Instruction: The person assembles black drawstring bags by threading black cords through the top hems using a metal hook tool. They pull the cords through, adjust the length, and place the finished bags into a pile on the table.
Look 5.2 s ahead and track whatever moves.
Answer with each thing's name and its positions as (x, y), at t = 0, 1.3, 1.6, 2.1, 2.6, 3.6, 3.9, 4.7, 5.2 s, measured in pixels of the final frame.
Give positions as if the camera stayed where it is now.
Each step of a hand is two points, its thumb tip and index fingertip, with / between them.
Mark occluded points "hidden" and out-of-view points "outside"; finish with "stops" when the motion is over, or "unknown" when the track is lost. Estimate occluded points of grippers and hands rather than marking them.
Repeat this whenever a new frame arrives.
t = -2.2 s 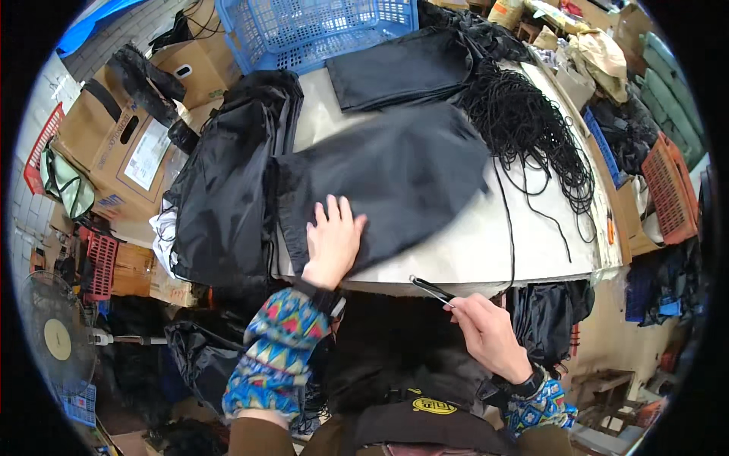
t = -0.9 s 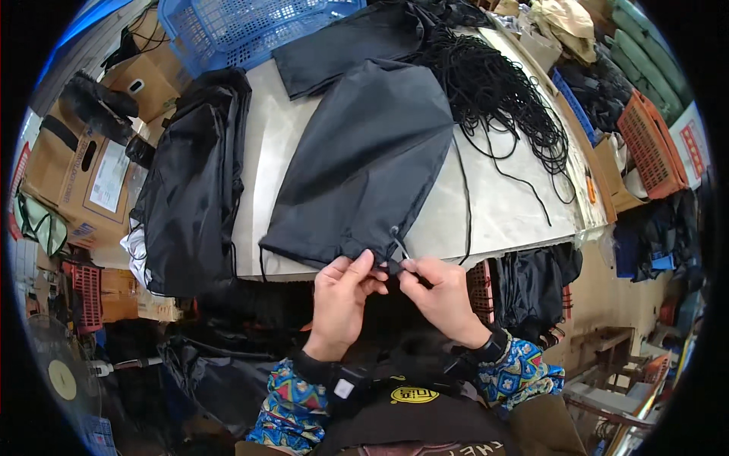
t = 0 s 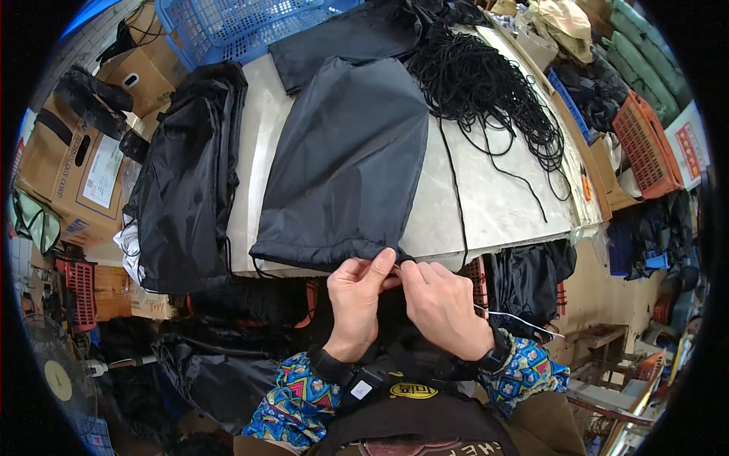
black drawstring bag: (345, 165) (390, 79) (457, 134) (377, 143) (373, 150) (367, 157) (366, 155) (382, 152) (483, 134)
metal hook tool: (490, 313) (484, 193) (606, 169) (522, 245) (453, 292) (498, 314) (495, 305) (417, 264) (558, 128)
black cord: (458, 205) (423, 231) (508, 166) (388, 249) (308, 254) (297, 242) (294, 235) (306, 244) (498, 144)
left hand: (384, 254)/(386, 263) (403, 208)/(400, 197) (407, 225)/(413, 208) (341, 278)/(345, 272) (392, 275)/(395, 269) (369, 248)/(370, 259) (372, 243)/(372, 259) (388, 230)/(402, 246) (432, 266)/(430, 257)
right hand: (408, 280)/(409, 273) (486, 220)/(489, 190) (607, 171)/(583, 157) (621, 261)/(616, 253) (416, 228)/(425, 238) (431, 290)/(422, 274) (420, 287)/(415, 263) (451, 289)/(449, 287) (517, 150)/(496, 124)

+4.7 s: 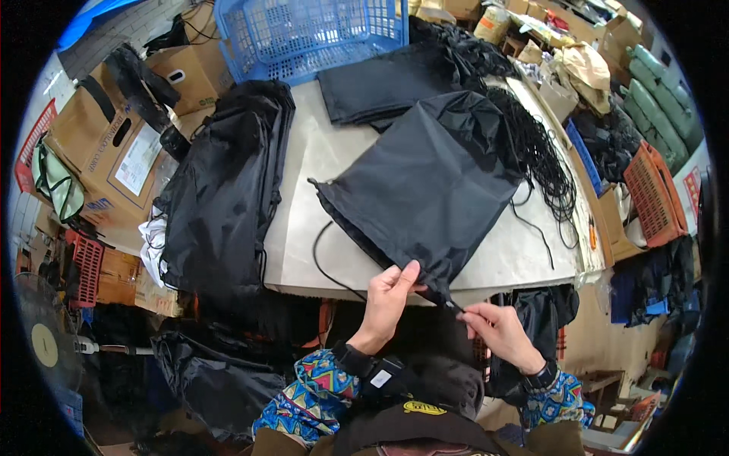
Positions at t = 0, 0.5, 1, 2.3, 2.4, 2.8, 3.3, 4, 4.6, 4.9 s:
black drawstring bag: (421, 192) (513, 184) (477, 214) (226, 171) (207, 166) (236, 152) (221, 180) stops
metal hook tool: (439, 294) (571, 185) hidden hidden hidden (437, 163) (389, 159) (480, 223) (515, 243) (459, 285)
black cord: (325, 268) (516, 191) (615, 350) (316, 201) stops
black cord: hidden hidden hidden hidden hidden hidden (428, 135) (489, 187) (421, 183) (422, 211)
left hand: (419, 261)/(429, 277) (449, 298)/(449, 290) (433, 282)/(415, 260) (241, 154)/(243, 141) (246, 150)/(248, 137) (262, 128)/(260, 120) (362, 173)/(360, 169) (340, 243)/(349, 226) (193, 361)/(206, 374) (419, 285)/(427, 282)
right hand: (468, 318)/(465, 317) (540, 202)/(526, 180) unknown

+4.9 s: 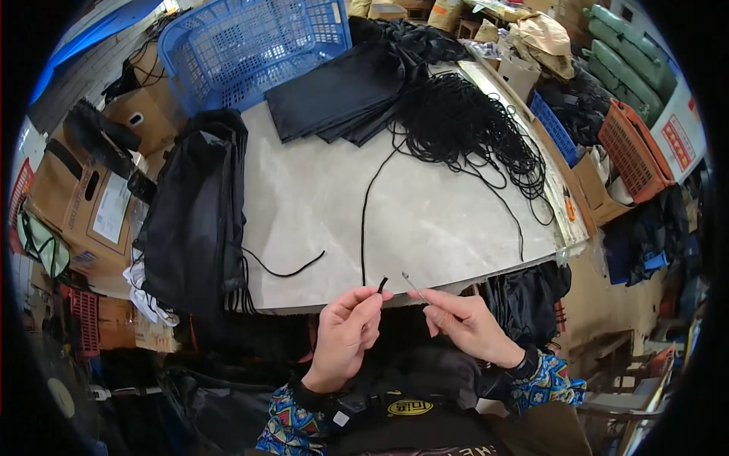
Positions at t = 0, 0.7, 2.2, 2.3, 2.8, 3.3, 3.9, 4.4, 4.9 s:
black drawstring bag: (336, 89) (336, 89) (339, 85) (343, 84) (337, 144) (400, 207) (421, 199) (357, 168) (362, 185)
black drawstring bag: hidden hidden hidden hidden (339, 81) (340, 141) (288, 174) stops
metal hook tool: (416, 290) (393, 309) (593, 243) (576, 239) (511, 254) (561, 227) (427, 264) (427, 250) (427, 238)
black cord: (364, 222) (359, 232) (545, 219) (522, 213) (486, 210) (516, 232) (522, 238) (584, 301) (409, 291)
left hand: (373, 295)/(382, 292) (373, 305)/(376, 302) (349, 132)/(335, 109) (345, 114)/(338, 114) (358, 206)/(361, 196) (375, 257)/(358, 226) (377, 264)/(378, 231) (357, 239)/(349, 217) (373, 274)/(378, 277)
right hand: (430, 312)/(414, 286) (416, 328)/(396, 314) (596, 252)/(588, 262) (579, 246)/(571, 255) (516, 266)/(505, 255) (563, 252)/(551, 236) (444, 288)/(437, 268) (626, 303)/(626, 291) (420, 252)/(419, 261)

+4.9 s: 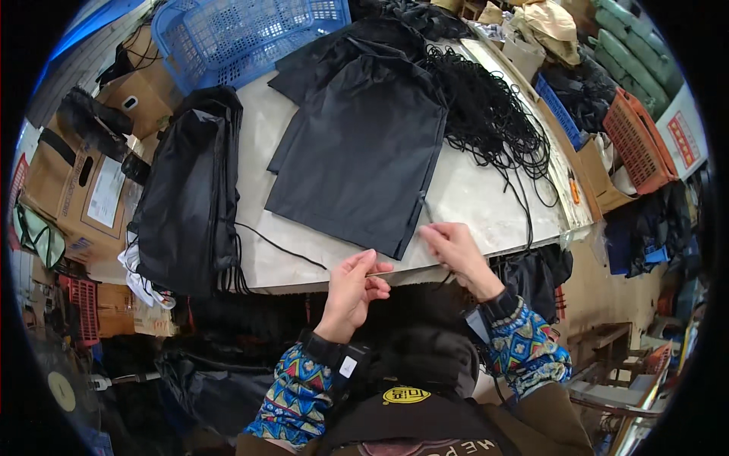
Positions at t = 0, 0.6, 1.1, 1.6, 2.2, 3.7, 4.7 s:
black drawstring bag: (362, 157) (352, 168) (361, 161) (355, 169) (349, 170) (371, 150) (375, 128)
metal hook tool: (429, 214) (410, 237) (486, 302) (492, 308) (486, 303) (437, 270) (440, 234)
black cord: (410, 269) (421, 258) (414, 251) (405, 255) (396, 250) (399, 258) (462, 202)
left hand: (373, 250)/(378, 254) (389, 263)/(387, 263) (376, 246)/(384, 249) (371, 248)/(376, 251) (363, 249)/(368, 252) (323, 211)/(332, 226) (423, 216)/(420, 207)
right hand: (422, 229)/(421, 238) (409, 259)/(413, 256) (424, 274)/(427, 267) (418, 282)/(414, 271) (409, 282)/(401, 260) (455, 287)/(448, 274) (453, 236)/(448, 230)

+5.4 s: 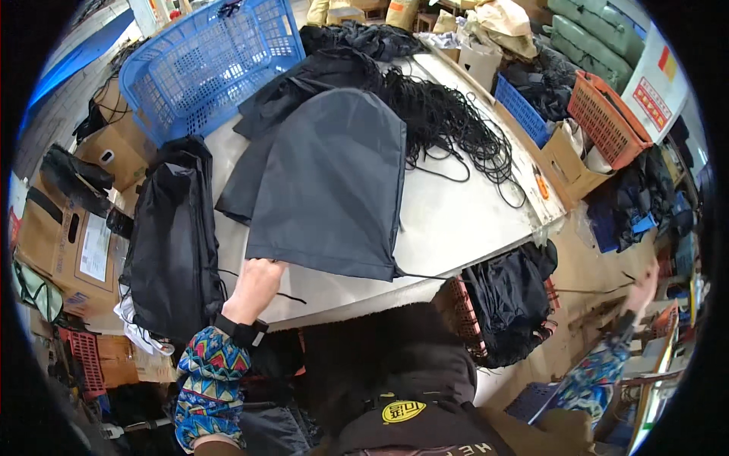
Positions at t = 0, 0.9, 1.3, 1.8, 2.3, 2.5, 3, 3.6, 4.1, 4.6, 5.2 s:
black drawstring bag: (330, 188) (334, 197) (341, 195) (342, 195) (338, 201) (324, 201) (345, 207) (342, 210) (349, 185) (419, 168) (454, 189)
metal hook tool: hidden (388, 265) (414, 286) (407, 289) (414, 292) (413, 293) (415, 293) (435, 281) (246, 193) (456, 217) (674, 208)
black cord: (569, 291) (390, 262) (412, 272) (403, 284) (417, 290) (413, 294) (424, 292) (447, 279) (408, 290) (459, 181) (569, 207)
left hand: (273, 272)/(278, 265) (385, 288)/(391, 292) (364, 275)/(371, 278) (380, 277)/(387, 279) (382, 281)/(385, 292) (303, 260)/(317, 275) (371, 276)/(377, 305) (317, 267)/(336, 281) (373, 276)/(370, 260) (425, 283)/(420, 283) (398, 258)/(412, 262)
right hand: (652, 267)/(652, 256) (399, 285)/(398, 286) (422, 300)/(418, 281) (414, 306)/(410, 287) (432, 301)/(422, 286) (457, 307)/(454, 304) (423, 293)/(420, 291) (442, 282)/(439, 287) (410, 294)/(404, 284) (422, 213)/(419, 172) (659, 203)/(661, 180)

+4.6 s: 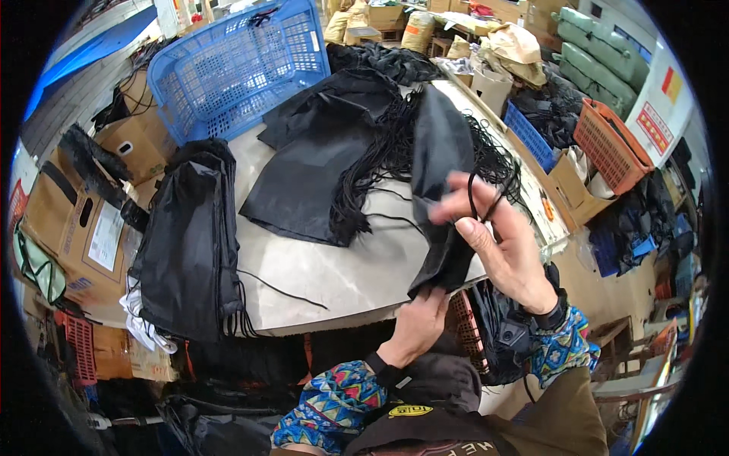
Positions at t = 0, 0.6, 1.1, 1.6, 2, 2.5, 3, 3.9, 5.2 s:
black drawstring bag: (442, 188) (471, 209) (458, 213) (458, 213) (458, 213) (446, 209) (419, 183) (305, 187) (350, 191)
metal hook tool: (487, 228) (665, 222) (510, 237) (541, 236) (528, 274) (513, 308) (514, 292) hidden hidden
black cord: (484, 199) (575, 226) (485, 273) (511, 225) (375, 284) hidden hidden (376, 275) hidden
bundle of black cords: (387, 154) (387, 154) (387, 154) (387, 154) (387, 154) (387, 154) (387, 154) (443, 154) (463, 158)
left hand: (443, 294)/(437, 294) (416, 271)/(428, 275) (470, 273)/(478, 254) (405, 275)/(408, 266) (365, 291)/(368, 284) (356, 254)/(365, 227) (326, 245)/(331, 211) (236, 255)/(236, 239) (421, 265)/(424, 245)
right hand: (460, 223)/(458, 188) (652, 219)/(654, 199) (519, 254)/(508, 227) (533, 243)/(518, 239) (596, 222)/(595, 216) (468, 303)/(476, 282) (480, 279)/(478, 256) (494, 219)/(496, 219) (474, 238)/(475, 231)

